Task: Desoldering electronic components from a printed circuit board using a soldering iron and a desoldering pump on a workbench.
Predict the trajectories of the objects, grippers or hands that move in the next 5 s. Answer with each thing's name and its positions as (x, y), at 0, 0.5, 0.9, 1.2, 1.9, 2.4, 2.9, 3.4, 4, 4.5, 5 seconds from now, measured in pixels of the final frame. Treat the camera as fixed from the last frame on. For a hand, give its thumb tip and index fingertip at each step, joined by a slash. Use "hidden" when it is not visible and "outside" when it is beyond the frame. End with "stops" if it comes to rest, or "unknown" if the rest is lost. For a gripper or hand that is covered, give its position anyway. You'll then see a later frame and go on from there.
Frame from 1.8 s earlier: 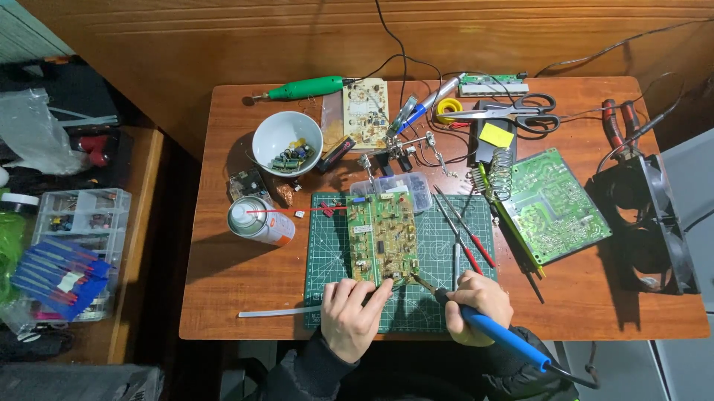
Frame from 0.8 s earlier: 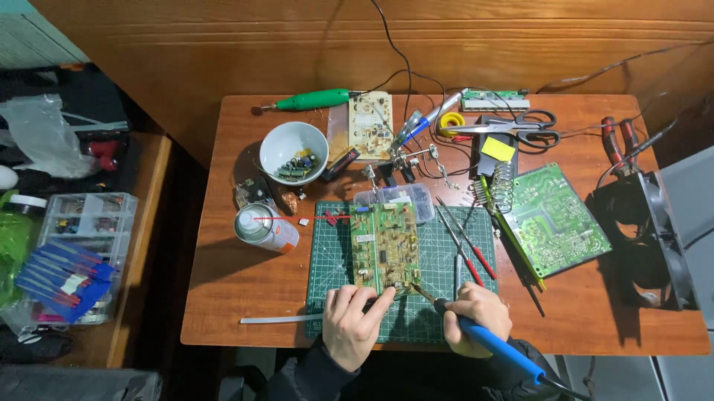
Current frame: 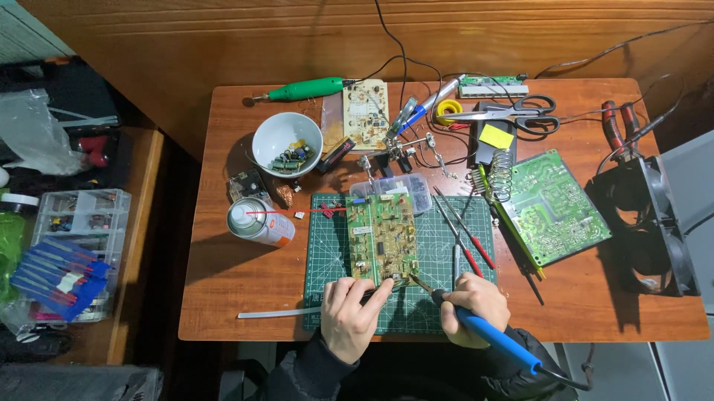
left hand: (369, 287)/(389, 278) (373, 287)/(388, 279) (372, 287)/(388, 279) (372, 286)/(388, 279) (387, 288)/(388, 280) (383, 286)/(381, 277) stops

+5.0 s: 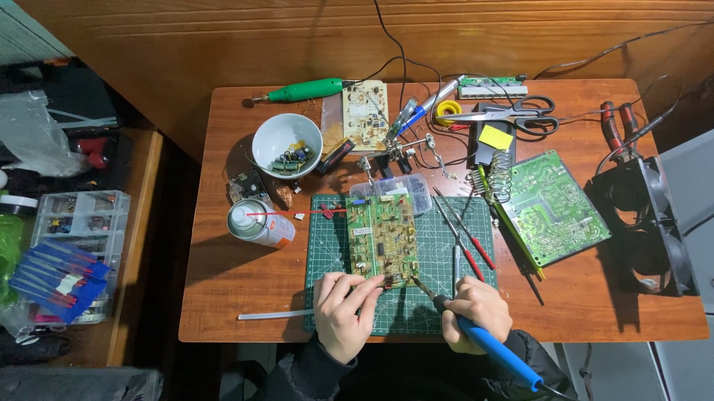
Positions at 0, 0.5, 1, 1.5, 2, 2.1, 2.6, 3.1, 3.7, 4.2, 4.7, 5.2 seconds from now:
right hand: (447, 306)/(448, 311) (444, 304)/(445, 309) (444, 304)/(443, 308) (445, 304)/(446, 310) (444, 304)/(445, 307) (446, 305)/(446, 308) (449, 307)/(450, 311) (453, 302)/(457, 310) stops

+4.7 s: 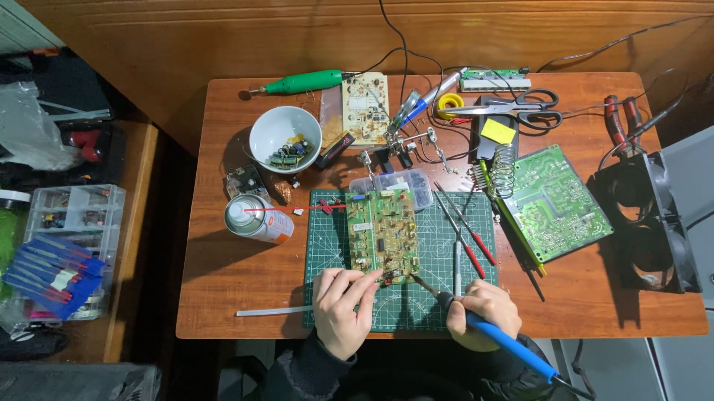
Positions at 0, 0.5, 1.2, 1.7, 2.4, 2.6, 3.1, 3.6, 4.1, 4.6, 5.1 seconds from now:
blue-handled soldering iron: (483, 325) (484, 326) (489, 325) (481, 326) (484, 323) (487, 322) (485, 309) (481, 308) (478, 312) (477, 316) (477, 320)
right hand: (454, 299)/(459, 307) (454, 299)/(459, 306) (456, 301)/(459, 305) (451, 303)/(455, 305) (454, 300)/(457, 303) (456, 300)/(459, 303) (454, 287)/(459, 292) (453, 285)/(455, 293) (448, 291)/(453, 295) (448, 293)/(452, 299) (447, 296)/(451, 302)

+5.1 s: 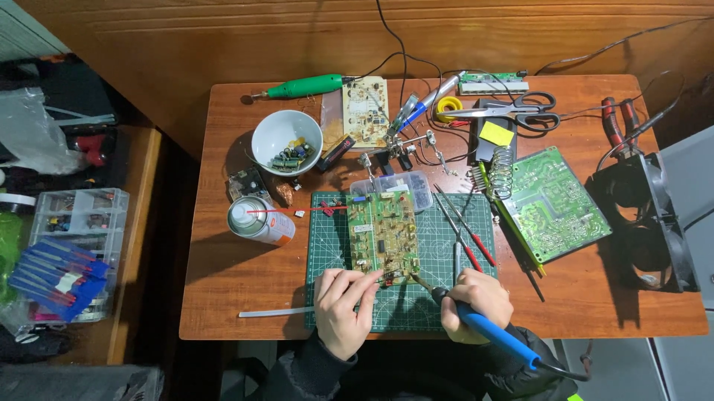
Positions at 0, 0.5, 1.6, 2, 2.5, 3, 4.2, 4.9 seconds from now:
blue-handled soldering iron: (475, 320) (477, 322) (489, 322) (490, 323) (486, 318) (482, 322) (493, 325) (494, 324)
right hand: (446, 296)/(450, 302) (447, 298)/(451, 304) (460, 297)/(466, 305) (462, 300)/(467, 305) (460, 293)/(465, 299) (453, 293)/(459, 304) (465, 295)/(468, 304) (470, 305)/(472, 303)

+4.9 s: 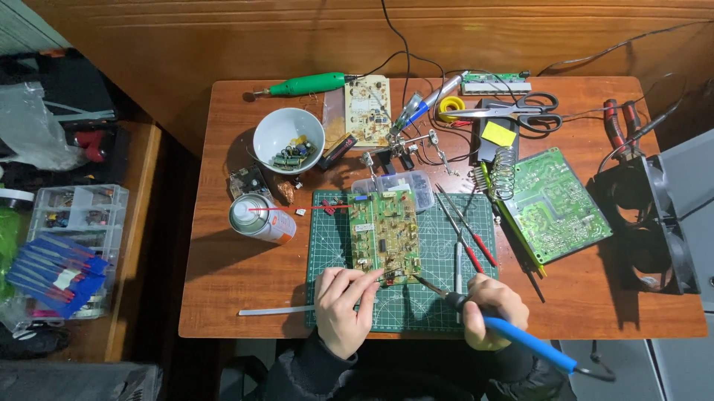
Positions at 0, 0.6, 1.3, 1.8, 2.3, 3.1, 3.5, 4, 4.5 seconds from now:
blue-handled soldering iron: (495, 324) (483, 325) (483, 329) (487, 327) (511, 318) (517, 320) stops
black tweezers: (379, 278) (380, 279) (380, 279) (382, 279) (384, 286) (403, 295) (401, 295) (371, 303) (376, 306)
left hand: (374, 281)/(380, 270) (375, 282)/(381, 271) (376, 281)/(381, 271) (376, 281)/(381, 269) (385, 287)/(384, 278) (404, 300)/(398, 295) (402, 297)/(398, 296) (369, 305)/(365, 303) (375, 308)/(372, 303)
right hand: (471, 305)/(473, 303) (454, 301)/(461, 306) (454, 302)/(461, 309) (459, 298)/(464, 308) (491, 296)/(494, 294) (512, 310)/(491, 296) stops

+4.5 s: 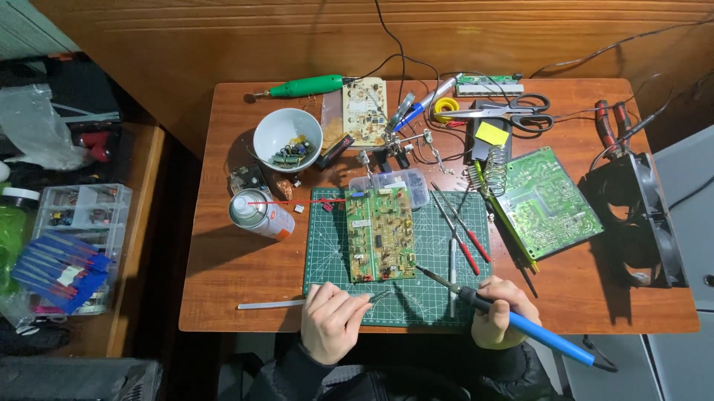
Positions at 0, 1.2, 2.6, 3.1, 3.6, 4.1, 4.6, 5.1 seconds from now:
blue-handled soldering iron: (505, 315) (507, 316) (500, 325) (499, 325) (493, 320) stops
black tweezers: (371, 300) (361, 294) (395, 275) stops
left hand: (371, 301)/(368, 297) (357, 297)/(355, 298) (394, 277)/(391, 276) stops
right hand: (499, 303)/(483, 293) (501, 303)/(484, 295) (483, 302)/(479, 306) (482, 302)/(479, 306) (475, 300)/(472, 304) (474, 295)/(470, 300) stops

